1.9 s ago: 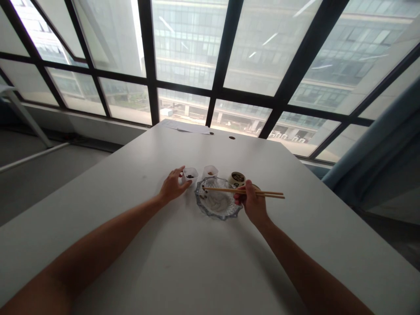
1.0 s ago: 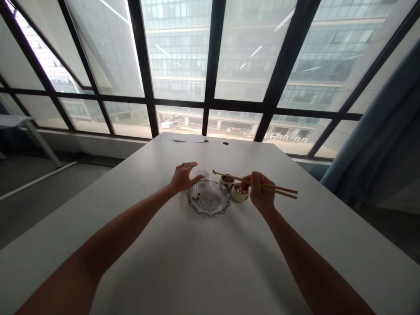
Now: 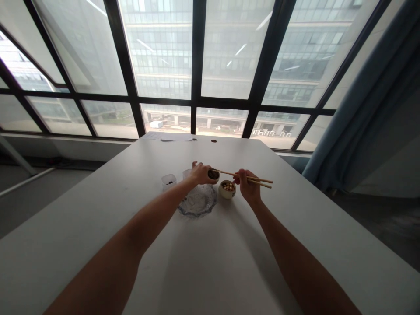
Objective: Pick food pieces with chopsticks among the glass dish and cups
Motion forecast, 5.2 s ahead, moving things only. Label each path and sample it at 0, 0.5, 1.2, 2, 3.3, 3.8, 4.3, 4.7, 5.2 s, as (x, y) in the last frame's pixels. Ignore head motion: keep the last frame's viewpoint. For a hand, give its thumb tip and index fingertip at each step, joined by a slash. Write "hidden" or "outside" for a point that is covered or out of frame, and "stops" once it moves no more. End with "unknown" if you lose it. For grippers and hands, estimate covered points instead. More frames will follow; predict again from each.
pair of wooden chopsticks: (243, 177) (231, 184) (220, 188) (234, 183) (213, 196) (214, 195) (194, 191) (213, 192) (210, 197)
left hand: (217, 182)/(212, 172) (200, 172)/(197, 164) (175, 188)/(168, 173) (174, 187)/(168, 174) (170, 185)/(165, 171) (168, 180)/(158, 170) (173, 187)/(167, 172) (173, 187)/(165, 172) (176, 191)/(170, 178)
right hand: (241, 168)/(236, 176) (228, 173)/(222, 183) (221, 178)/(216, 187) (228, 174)/(225, 180) (207, 190)/(206, 199) (210, 187)/(208, 194) (186, 186)/(188, 192) (208, 181)/(206, 192) (203, 190)/(204, 201)

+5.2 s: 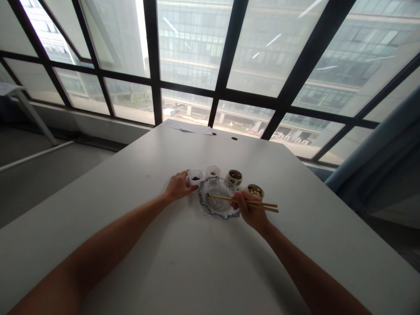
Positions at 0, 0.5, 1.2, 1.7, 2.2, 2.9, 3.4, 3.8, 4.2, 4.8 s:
pair of wooden chopsticks: (243, 202) (252, 196) (242, 190) (222, 197) stops
patterned ceramic cup with dark pieces: (234, 179) (234, 179) (234, 179) (234, 179) (234, 179) (234, 179) (234, 178) (233, 176) (262, 183) (284, 187)
cream ceramic cup with yellow pieces: (255, 193) (255, 193) (255, 193) (255, 193) (254, 192) (296, 193) (303, 196) stops
right hand: (236, 193)/(233, 204) (252, 184)/(242, 192) (237, 182)/(233, 186) (222, 199)/(218, 193) (249, 192)/(253, 180) (289, 188)/(298, 181) (234, 177)/(231, 168) (232, 179)/(229, 171) (263, 185)/(262, 178) (211, 165)/(213, 160)

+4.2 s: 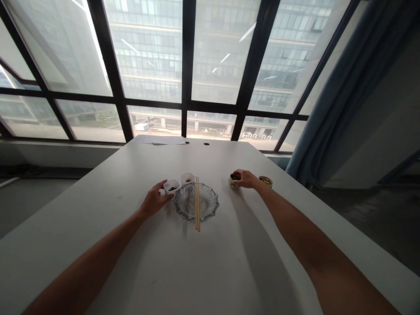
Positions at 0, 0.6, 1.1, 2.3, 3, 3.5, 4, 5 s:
pair of wooden chopsticks: (198, 204) (198, 204) (198, 204) (198, 204) (209, 209) (262, 209) (292, 212) (292, 212)
scalloped glass dish: (196, 202) (196, 202) (196, 202) (196, 202) (214, 210) (269, 211) (286, 211) (286, 211)
translucent plastic cup with dark pieces: (171, 186) (173, 188) (165, 179) (240, 182) (238, 184) stops
translucent plastic cup with reddish pieces: (187, 179) (185, 178) (219, 173) hidden (249, 182) stops
patterned ceramic cup with dark pieces: (236, 179) (254, 179) stops
left hand: (173, 194)/(166, 180) (172, 195)/(167, 181) (167, 184)/(158, 171) (238, 189)/(237, 174) (180, 179)/(178, 174) (190, 194)/(188, 188) (186, 200)/(185, 196) (194, 215)/(190, 202)
right hand: (234, 182)/(233, 175) (185, 173)/(187, 168) (215, 170)/(217, 168) (252, 168)/(249, 170) (231, 204)/(227, 206) (285, 207)/(279, 204) (290, 194)/(289, 196) (203, 215)/(206, 202)

